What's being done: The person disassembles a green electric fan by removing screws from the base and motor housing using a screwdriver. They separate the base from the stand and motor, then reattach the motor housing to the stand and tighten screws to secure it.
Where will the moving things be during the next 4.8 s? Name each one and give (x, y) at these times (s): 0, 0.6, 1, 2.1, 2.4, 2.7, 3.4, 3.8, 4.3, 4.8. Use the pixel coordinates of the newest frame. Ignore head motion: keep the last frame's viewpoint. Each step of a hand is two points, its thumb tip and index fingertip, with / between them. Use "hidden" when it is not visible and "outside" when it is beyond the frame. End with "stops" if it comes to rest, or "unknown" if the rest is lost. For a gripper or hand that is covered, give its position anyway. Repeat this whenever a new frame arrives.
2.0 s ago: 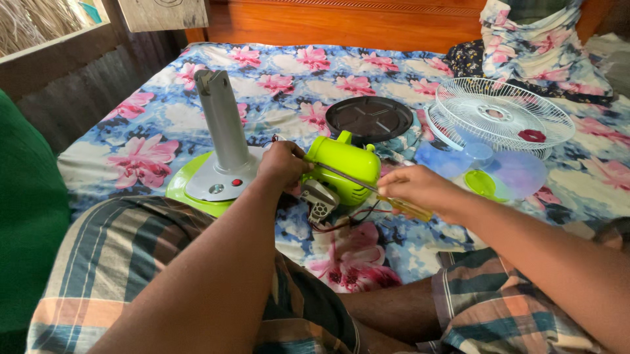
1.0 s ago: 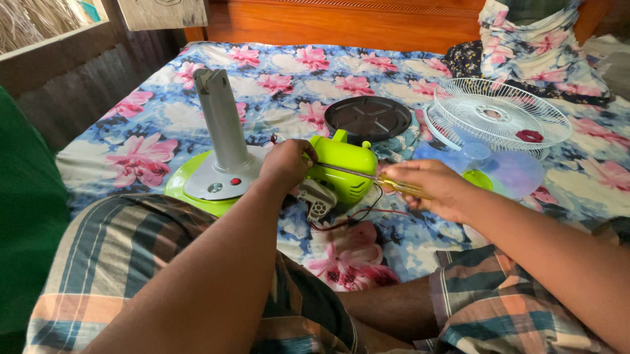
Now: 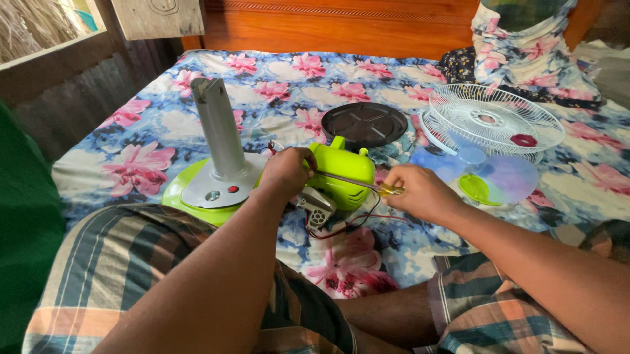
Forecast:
yellow-handled screwdriver: (373, 187) (372, 189) (372, 193) (373, 191) (387, 189) (389, 191) (377, 201) (375, 203) (374, 202) (375, 194)
right hand: (384, 200)/(389, 188) (381, 199)/(390, 189) (380, 207)/(389, 191) (361, 195)/(376, 190) (370, 189)/(388, 182) (370, 186)/(381, 187) (358, 197)/(364, 203) (361, 197)/(357, 206) (361, 195)/(359, 204) (358, 194)/(366, 192)

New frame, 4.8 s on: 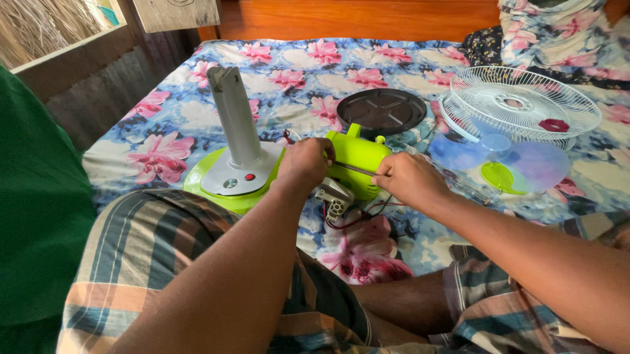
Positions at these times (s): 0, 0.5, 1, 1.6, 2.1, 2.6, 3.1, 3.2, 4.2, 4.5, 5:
green fan motor housing: (356, 165) (355, 164) (356, 164) (355, 164) (353, 165) (358, 168) (353, 164) (356, 163) (362, 166) (365, 139) (357, 132)
yellow-handled screwdriver: (391, 180) (391, 177) (395, 174) (395, 176) (384, 195) (426, 185) (439, 191) (448, 190) (437, 209) (433, 186) (434, 165)
left hand: (328, 164)/(330, 158) (329, 166)/(331, 156) (330, 168)/(331, 157) (329, 171)/(334, 160) (332, 166)/(334, 160) (371, 158)/(369, 150) (383, 173)/(390, 161) (376, 163)/(383, 146) (348, 137)/(326, 147) (323, 113)/(326, 130) (304, 106)/(315, 119)
right hand: (374, 180)/(382, 178) (375, 178)/(383, 173) (373, 172)/(379, 171) (367, 171)/(372, 167) (369, 173)/(374, 166) (400, 142)/(396, 151) (397, 168)/(400, 177) (402, 176)/(407, 183) (392, 159)/(390, 172) (413, 132)/(409, 142) (401, 151)/(407, 117)

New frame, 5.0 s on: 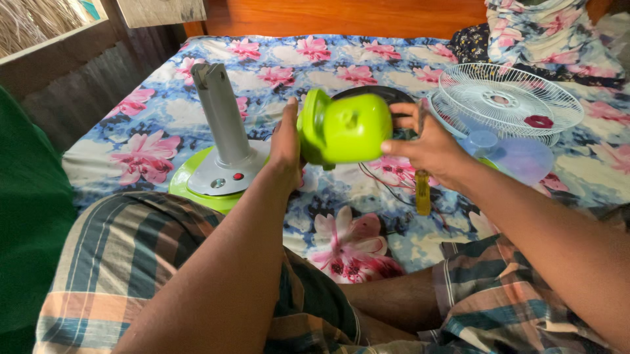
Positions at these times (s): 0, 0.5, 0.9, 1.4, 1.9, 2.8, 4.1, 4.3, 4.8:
green fan motor housing: (345, 129) (334, 180) (331, 184) (330, 187) (331, 188) (329, 187) (326, 187) (326, 187) (321, 186)
yellow-handled screwdriver: (421, 162) (404, 193) (408, 198) (429, 201) (393, 163) (378, 175) (372, 168) (372, 167) (369, 171)
left hand: (291, 103)/(303, 115) (323, 150)/(306, 147) (325, 150)/(300, 148) (324, 149)/(309, 137) (318, 151)/(310, 146) (311, 150)/(309, 144) (304, 147)/(306, 144) stops
right hand: (388, 148)/(394, 114) (378, 189)/(368, 161) (394, 201)/(388, 191) (425, 211)/(414, 199) (408, 158)/(403, 164) (394, 175)/(388, 179) (395, 161)/(385, 169) (398, 159)/(383, 170) (390, 161)/(376, 174)

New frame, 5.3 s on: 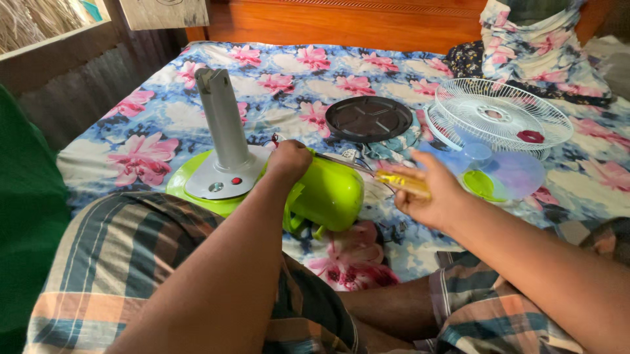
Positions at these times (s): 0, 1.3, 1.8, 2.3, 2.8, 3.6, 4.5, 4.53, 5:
left hand: (304, 153)/(304, 151) (303, 158)/(305, 148) (305, 158)/(307, 149) (306, 157)/(302, 152) (305, 160)/(302, 153) (307, 155)/(317, 153) stops
right hand: (408, 156)/(392, 168) (391, 180)/(381, 182) (395, 173)/(390, 172) (396, 173)/(384, 178) (393, 180)/(375, 181) (398, 179)/(385, 190) (401, 164)/(396, 170) (405, 161)/(396, 169) (394, 175)/(393, 174)

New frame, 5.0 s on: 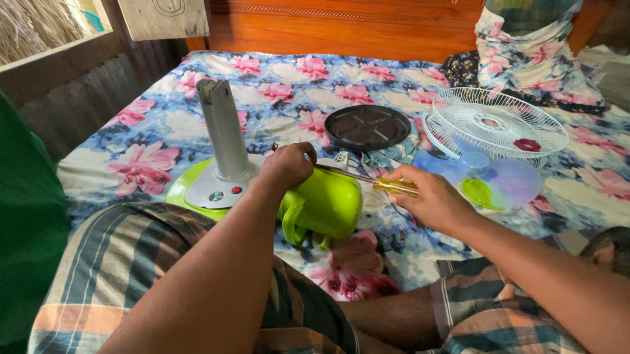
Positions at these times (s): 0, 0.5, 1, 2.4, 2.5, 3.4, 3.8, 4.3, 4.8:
green fan motor housing: (322, 203) (323, 204) (326, 206) (335, 213) (335, 212) (332, 215) (332, 213) (333, 209) (332, 207)
yellow-handled screwdriver: (372, 181) (376, 181) (379, 193) (383, 190) (383, 190) (391, 195) (389, 189) (393, 169) (387, 181)
left hand: (304, 164)/(314, 161) (305, 166)/(316, 163) (313, 168)/(321, 165) (322, 172)/(329, 170) (323, 172)/(329, 170) (325, 176)/(329, 171) (323, 171)/(329, 170) (318, 168)/(325, 167) (314, 169)/(321, 167)
right hand: (393, 183)/(392, 183) (397, 190)/(386, 177) (388, 196)/(381, 197) (385, 191)/(394, 200) (382, 191)/(394, 198) (405, 178)/(385, 185) (413, 180)/(398, 194) (447, 149)/(427, 166) (420, 178)/(415, 180)

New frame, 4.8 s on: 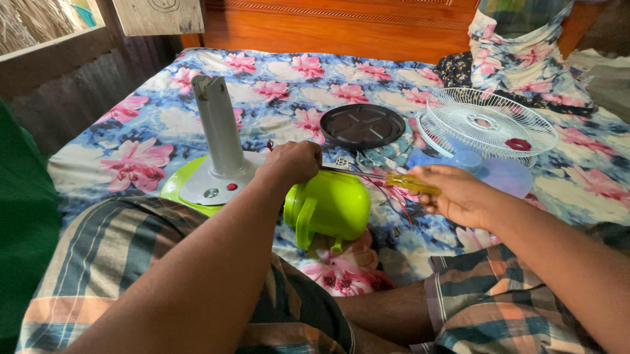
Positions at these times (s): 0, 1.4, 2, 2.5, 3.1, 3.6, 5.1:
yellow-handled screwdriver: (383, 178) (389, 179) (412, 173) (387, 170) (341, 157) (336, 159) (331, 158)
left hand: (310, 167)/(317, 165) (317, 169)/(326, 167) (323, 166)/(322, 165) (320, 176)/(324, 160) (322, 176)/(319, 151) (322, 174)/(321, 154) (319, 172)/(318, 157)
right hand: (415, 175)/(411, 177) (393, 187)/(398, 174) (409, 185)/(408, 175) (370, 180)/(372, 182) (328, 170)/(334, 173) stops

